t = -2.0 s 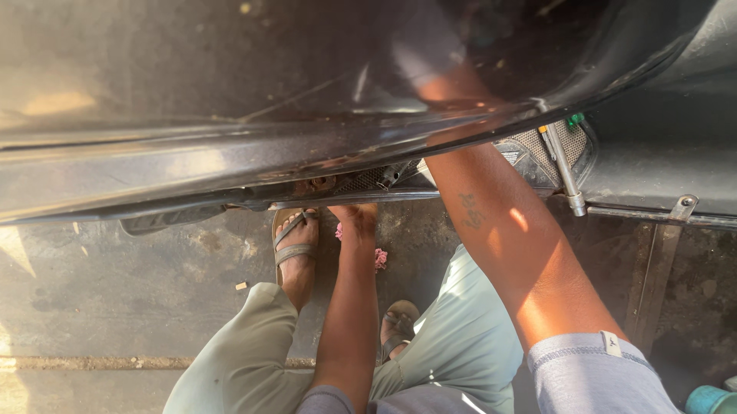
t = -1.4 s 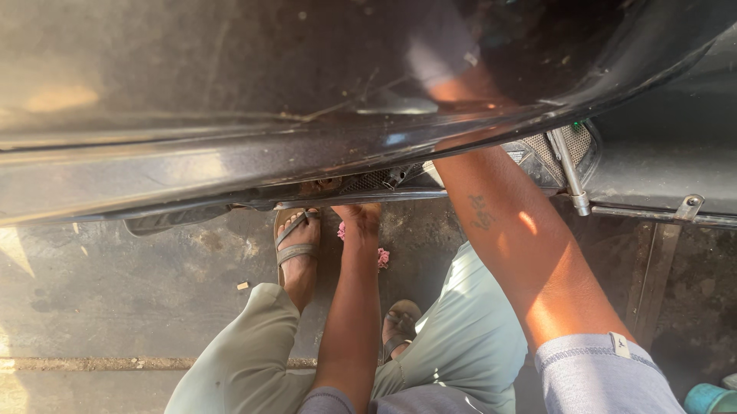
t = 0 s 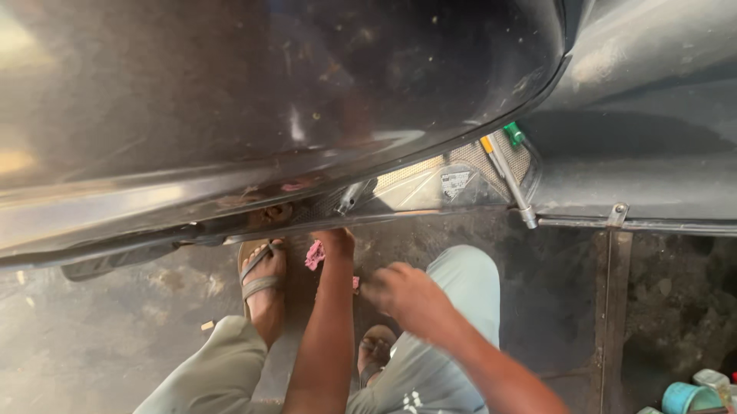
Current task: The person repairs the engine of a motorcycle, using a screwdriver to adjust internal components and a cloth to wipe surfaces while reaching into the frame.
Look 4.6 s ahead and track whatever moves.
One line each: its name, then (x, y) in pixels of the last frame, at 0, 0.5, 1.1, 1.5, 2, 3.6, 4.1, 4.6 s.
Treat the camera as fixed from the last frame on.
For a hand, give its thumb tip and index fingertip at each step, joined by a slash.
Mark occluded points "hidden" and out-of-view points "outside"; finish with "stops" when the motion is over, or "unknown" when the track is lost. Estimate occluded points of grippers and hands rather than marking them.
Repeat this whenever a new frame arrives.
left hand: (322, 208)/(322, 203) (318, 208)/(319, 208) (327, 189)/(291, 169) (298, 190)/(299, 189) (307, 191)/(295, 174) (292, 199)/(292, 182) (270, 191)/(270, 170) (269, 188)/(269, 171)
right hand: (363, 334)/(356, 316) (376, 163)/(380, 183) (392, 76)/(384, 97) (396, 78)/(388, 97) (379, 79)/(370, 96) (352, 96)/(350, 109) unknown

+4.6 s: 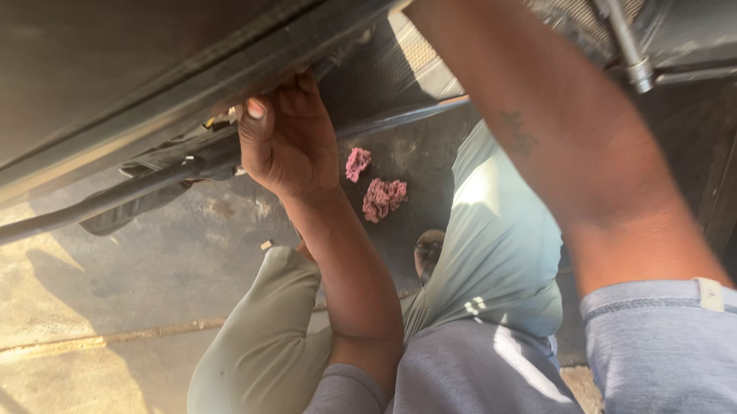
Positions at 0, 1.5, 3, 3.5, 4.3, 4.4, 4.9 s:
left hand: (256, 111)/(253, 84) (296, 100)/(281, 64) (306, 92)/(298, 69) (321, 95)/(309, 77) (313, 95)/(311, 97) (311, 96)/(312, 98) (306, 93)/(291, 64)

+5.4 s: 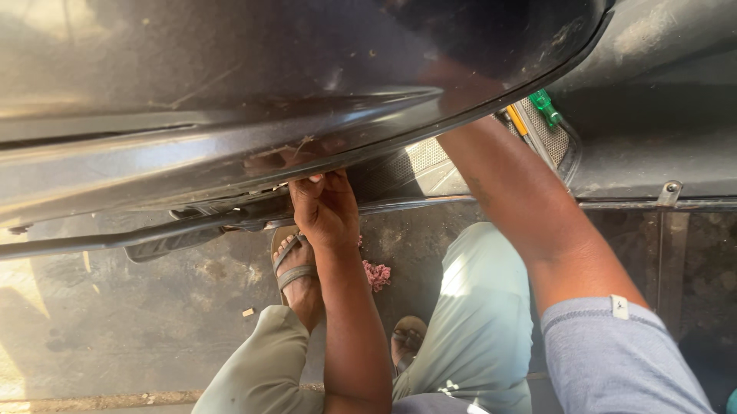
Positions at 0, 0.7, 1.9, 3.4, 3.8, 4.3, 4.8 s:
left hand: (313, 174)/(313, 177) (306, 174)/(307, 173) (327, 166)/(315, 157) (329, 203)/(285, 186) (218, 260)/(198, 251) (185, 195)/(152, 163) (245, 183)/(238, 171)

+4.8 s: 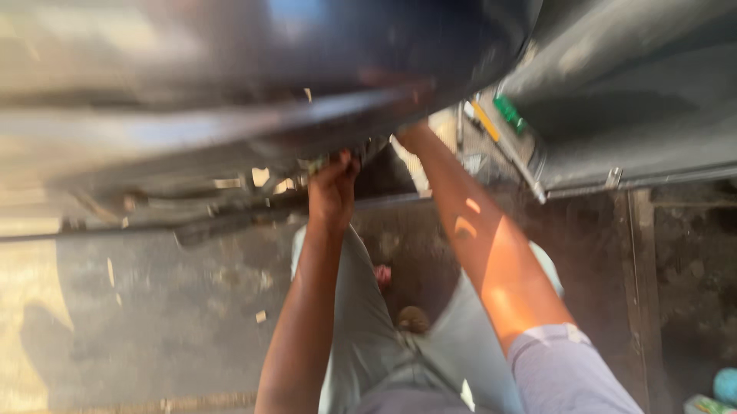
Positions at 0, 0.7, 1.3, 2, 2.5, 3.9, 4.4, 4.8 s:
left hand: (341, 159)/(337, 149) (404, 140)/(403, 134) (422, 135)/(423, 121) (436, 141)/(446, 138) (457, 145)/(467, 141) (394, 167)/(383, 146) (369, 165)/(363, 148) (392, 163)/(382, 151)
right hand: (379, 102)/(378, 102) (432, 76)/(427, 80) (434, 73)/(426, 77) (394, 74)/(380, 76) (388, 88)/(369, 91) (395, 129)/(387, 128) (405, 126)/(401, 128) (399, 116)/(397, 127)

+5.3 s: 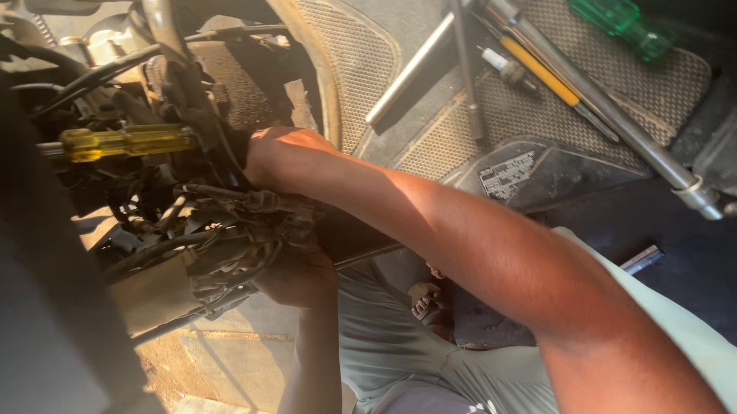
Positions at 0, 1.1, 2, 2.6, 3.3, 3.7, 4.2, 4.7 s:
left hand: (255, 250)/(245, 218) (264, 257)/(274, 216) (270, 253)/(273, 198) (277, 246)/(266, 196) (260, 257)/(262, 201) (268, 254)/(263, 202) (255, 259)/(246, 209) (261, 255)/(251, 205)
right hand: (246, 175)/(271, 166) (269, 176)/(268, 169) (274, 180)/(280, 161) (276, 182)/(281, 167) (275, 166)/(272, 157) (281, 169)/(281, 162) (277, 164)/(271, 153) (279, 161)/(269, 144)

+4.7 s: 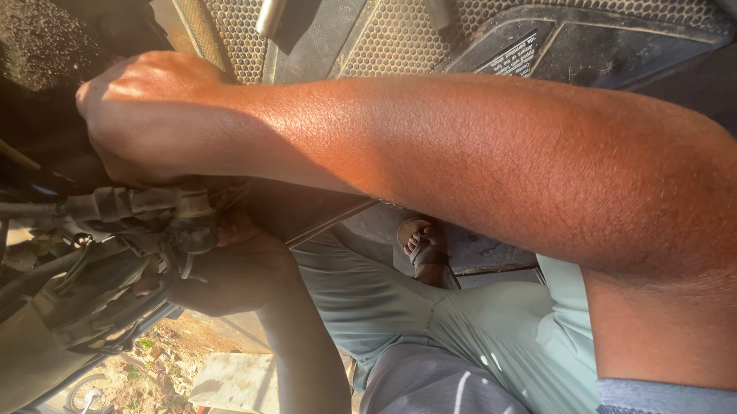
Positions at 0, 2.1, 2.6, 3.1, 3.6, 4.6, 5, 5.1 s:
thin orange-yellow screwdriver: outside outside outside (645, 48) (24, 67) hidden hidden hidden
left hand: (144, 278)/(112, 212) (116, 297)/(104, 221) (101, 311)/(98, 233) (131, 299)/(115, 248) (135, 297)/(114, 237) (155, 286)/(165, 237) (164, 276)/(168, 232) (157, 281)/(164, 235)
right hand: (133, 138)/(114, 115) outside (492, 10)/outside (621, 11)/outside outside unknown

